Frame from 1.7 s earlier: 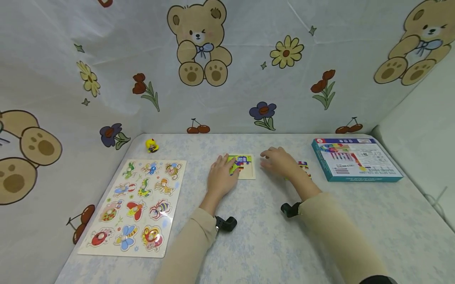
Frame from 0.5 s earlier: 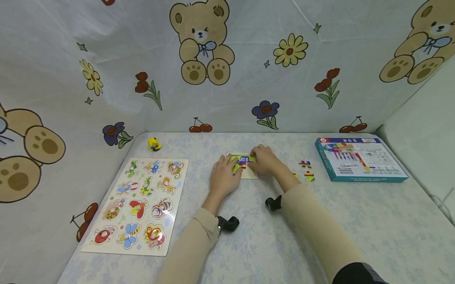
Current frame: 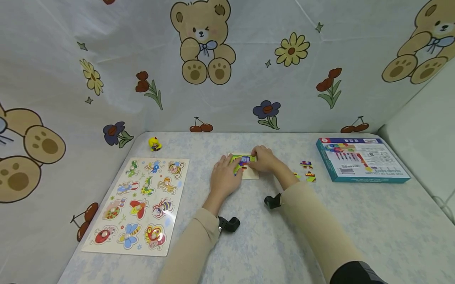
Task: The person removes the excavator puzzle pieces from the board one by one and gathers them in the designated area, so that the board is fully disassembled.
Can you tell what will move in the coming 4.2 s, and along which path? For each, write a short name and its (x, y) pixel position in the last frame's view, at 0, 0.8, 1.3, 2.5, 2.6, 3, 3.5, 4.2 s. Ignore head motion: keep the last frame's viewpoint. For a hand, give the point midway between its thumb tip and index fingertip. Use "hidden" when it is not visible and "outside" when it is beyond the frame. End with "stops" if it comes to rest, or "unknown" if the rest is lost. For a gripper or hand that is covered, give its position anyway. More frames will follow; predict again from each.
green and purple corner puzzle piece: (253, 159) (252, 157) (258, 154) (302, 151) stops
right hand: (253, 160) (252, 159) (257, 155) (306, 151) (306, 151) (289, 149) (249, 163) (244, 166)

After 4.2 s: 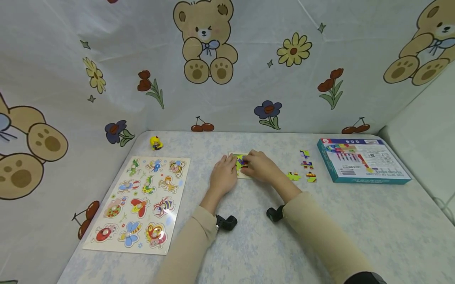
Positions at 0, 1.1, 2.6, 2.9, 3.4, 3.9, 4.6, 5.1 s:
purple and red puzzle piece: (244, 164) (246, 163) (255, 159) (280, 156) (292, 159) (293, 159) (291, 163) (291, 163)
right hand: (245, 166) (245, 165) (255, 161) (280, 157) (293, 160) (293, 161) (253, 160) (250, 160)

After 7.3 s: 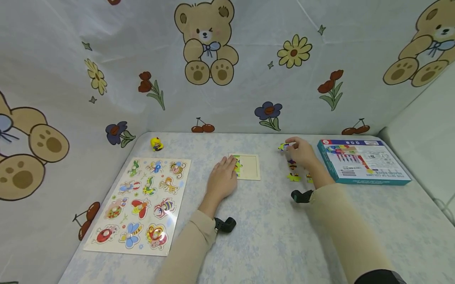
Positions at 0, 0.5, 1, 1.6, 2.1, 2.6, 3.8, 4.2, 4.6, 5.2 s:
lime and yellow corner puzzle piece: hidden hidden hidden (235, 172) (235, 172) (235, 172) (234, 171) (235, 173) (236, 174) (263, 170)
right hand: (290, 145) (298, 149) (297, 149) (275, 153) (254, 165) (239, 173) (238, 173) (240, 175) (240, 176) (268, 174)

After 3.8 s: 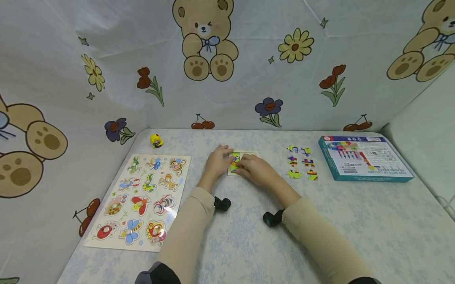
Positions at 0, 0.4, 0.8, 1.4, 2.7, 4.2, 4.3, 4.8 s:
lime and yellow corner puzzle piece: (234, 168) (235, 170) (236, 171) (263, 167) hidden hidden (277, 169) (277, 169)
right hand: (238, 170) (240, 172) (240, 173) (268, 171) (272, 168) (240, 159) stops

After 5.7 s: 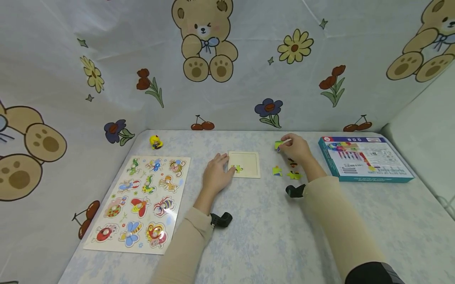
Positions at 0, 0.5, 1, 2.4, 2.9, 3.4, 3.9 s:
green and orange puzzle piece: (238, 169) (238, 169) (238, 169) (235, 169) (236, 167) (263, 159) (277, 159)
right hand: (284, 144) (285, 146) (281, 145) (240, 168) (240, 168) (267, 159) (283, 158)

